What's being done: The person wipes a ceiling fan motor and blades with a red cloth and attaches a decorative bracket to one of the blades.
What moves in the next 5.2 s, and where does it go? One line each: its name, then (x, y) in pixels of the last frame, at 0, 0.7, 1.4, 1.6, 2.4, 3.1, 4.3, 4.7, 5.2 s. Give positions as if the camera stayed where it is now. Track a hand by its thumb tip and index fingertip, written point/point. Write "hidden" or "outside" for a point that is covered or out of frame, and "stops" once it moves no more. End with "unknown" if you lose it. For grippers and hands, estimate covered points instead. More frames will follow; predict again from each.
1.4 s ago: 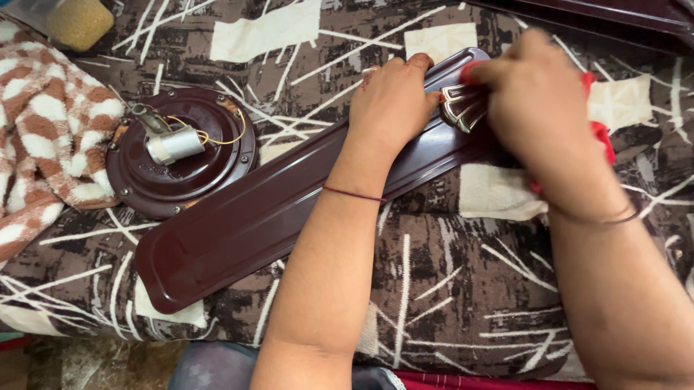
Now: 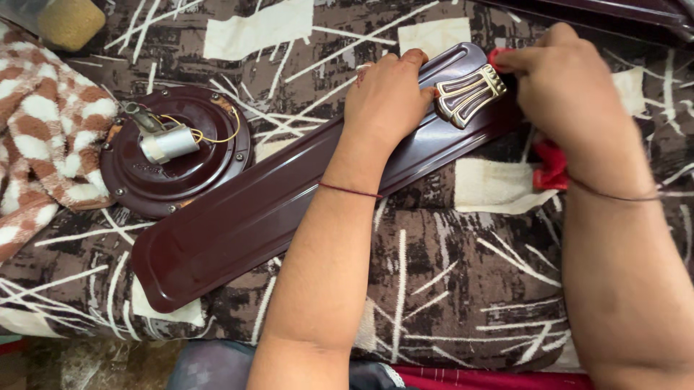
red cloth with white pattern: (550, 163) (557, 165) (571, 162) (556, 162) (559, 157) (548, 175) (566, 163) (557, 171) (555, 173)
right hand: (531, 76)/(503, 65) (537, 86)/(509, 71) (552, 87)/(525, 77) (536, 74)/(514, 58) (524, 79)/(521, 68) (476, 128)/(473, 124) (514, 102)/(515, 97) (495, 113)/(494, 107) (492, 116)/(491, 110)

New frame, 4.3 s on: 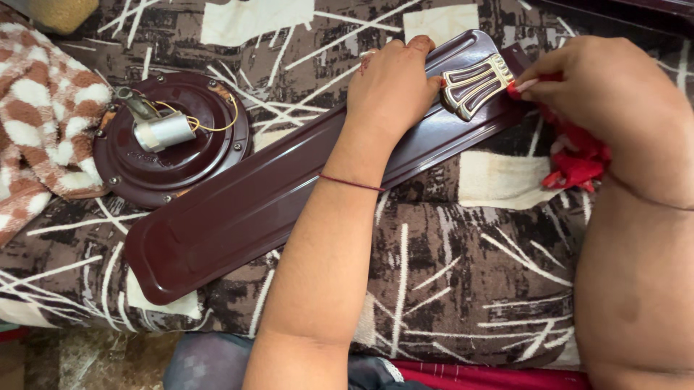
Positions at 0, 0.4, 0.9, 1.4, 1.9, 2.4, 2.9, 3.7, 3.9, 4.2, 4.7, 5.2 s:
red cloth with white pattern: (576, 155) (567, 164) (565, 166) (555, 172) (550, 179) (578, 96) (580, 107) (579, 102) (572, 158) (584, 127) (549, 183) (548, 158)
right hand: (524, 92)/(524, 86) (504, 103)/(503, 97) (501, 106)/(500, 99) (493, 126)/(492, 123) (478, 133)/(480, 126) (462, 145)/(463, 140) (448, 150)/(455, 147) (461, 146)/(471, 150) (513, 109)/(525, 100) (438, 147)/(454, 140) (487, 110)/(499, 103) (489, 70)/(494, 47)

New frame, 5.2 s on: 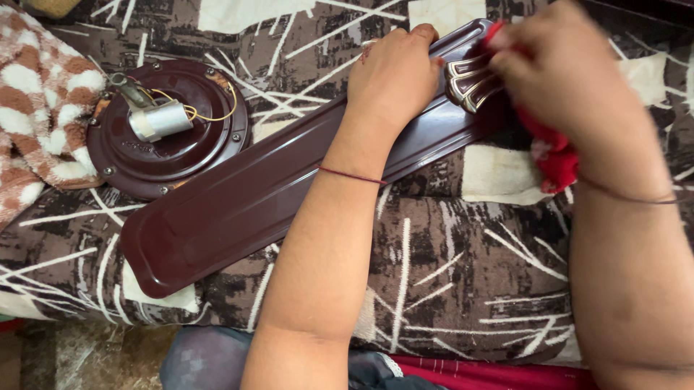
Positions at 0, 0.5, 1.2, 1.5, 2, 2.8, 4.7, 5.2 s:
red cloth with white pattern: (553, 152) (558, 149) (545, 176) (552, 174) (556, 171) (542, 139) (538, 149) (535, 135)
right hand: (495, 60)/(500, 36) (535, 58)/(515, 33) (487, 97)/(446, 89) (498, 108)/(460, 104) (494, 105)/(485, 107) (527, 44)/(505, 40) (493, 63)/(495, 36) (485, 44)/(487, 16)

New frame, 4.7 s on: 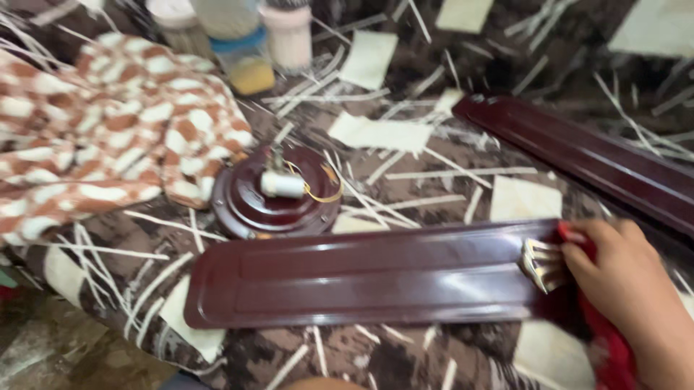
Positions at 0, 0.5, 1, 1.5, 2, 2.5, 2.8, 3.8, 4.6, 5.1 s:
red cloth with white pattern: (605, 341) (605, 327) (615, 339) (678, 312) (617, 343) (614, 345) (671, 325) outside outside outside
maroon fan blade with decorative bracket: (385, 277) (385, 277) (385, 277) (385, 277) (388, 278) (389, 277) (391, 277) (378, 348) (399, 345) (409, 316)
right hand: (569, 248)/(573, 227) (566, 232)/(571, 212) (576, 243)/(579, 223) (555, 235)/(547, 224) (593, 242)/(573, 231) (599, 239)/(577, 230) (559, 234)/(549, 226) (595, 361)/(595, 328) (580, 386)/(580, 366) outside/(586, 372)

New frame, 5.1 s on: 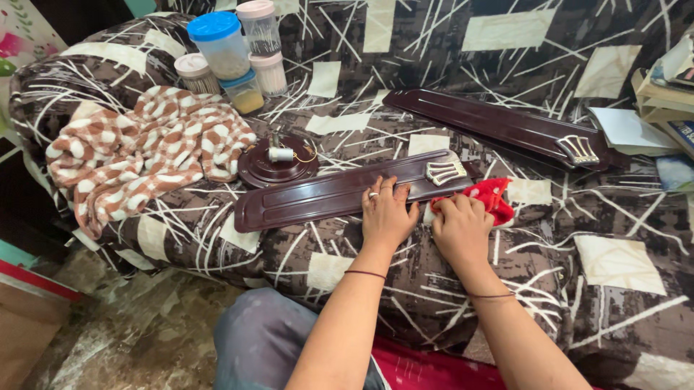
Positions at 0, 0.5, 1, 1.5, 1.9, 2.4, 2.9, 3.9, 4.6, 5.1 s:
red cloth with white pattern: (490, 198) (487, 197) (490, 200) (498, 209) (502, 204) (442, 141) (462, 157) (430, 189) (424, 186) (428, 161)
maroon fan blade with decorative bracket: (351, 192) (350, 189) (347, 189) (347, 189) (349, 185) (347, 182) (354, 182) (300, 209) (301, 219) (296, 215)
left hand: (415, 205)/(407, 185) (412, 202)/(405, 186) (406, 200)/(403, 187) (404, 198)/(402, 187) (408, 197)/(403, 186) (408, 204)/(399, 187) (408, 210)/(399, 192) (376, 145)/(371, 145) (376, 153)/(368, 160) (376, 153)/(370, 159)
right hand: (440, 216)/(440, 206) (433, 205)/(439, 202) (436, 190)/(445, 190) (456, 184)/(465, 168) (457, 164)/(463, 166) (444, 150)/(447, 147) (454, 160)/(463, 156) (407, 156)/(407, 147) (397, 161)/(387, 163) (382, 173)/(371, 168)

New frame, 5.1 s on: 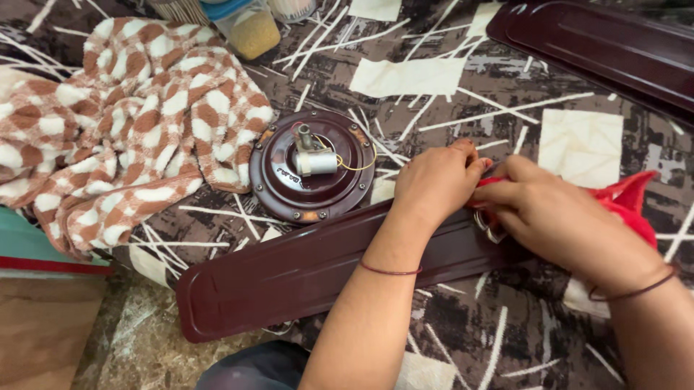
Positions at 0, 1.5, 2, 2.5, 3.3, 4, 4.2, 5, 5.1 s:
red cloth with white pattern: (622, 204) (634, 212) (583, 270) (603, 275) (614, 220) (506, 162) (498, 159) (485, 166) (503, 155)
left hand: (487, 160)/(470, 163) (490, 164)/(473, 167) (487, 165)/(469, 170) (494, 168)/(472, 175) (467, 150)/(446, 159) (462, 149)/(451, 157) (461, 148)/(450, 154) (465, 149)/(454, 154) (463, 144)/(452, 149)
right hand: (501, 211)/(478, 195) (514, 201)/(503, 190) (510, 204)/(497, 191) (540, 204)/(517, 191) (491, 204)/(468, 180) (511, 181)/(504, 151) (503, 176)/(508, 158) (504, 183)/(485, 170) (517, 172)/(501, 159)

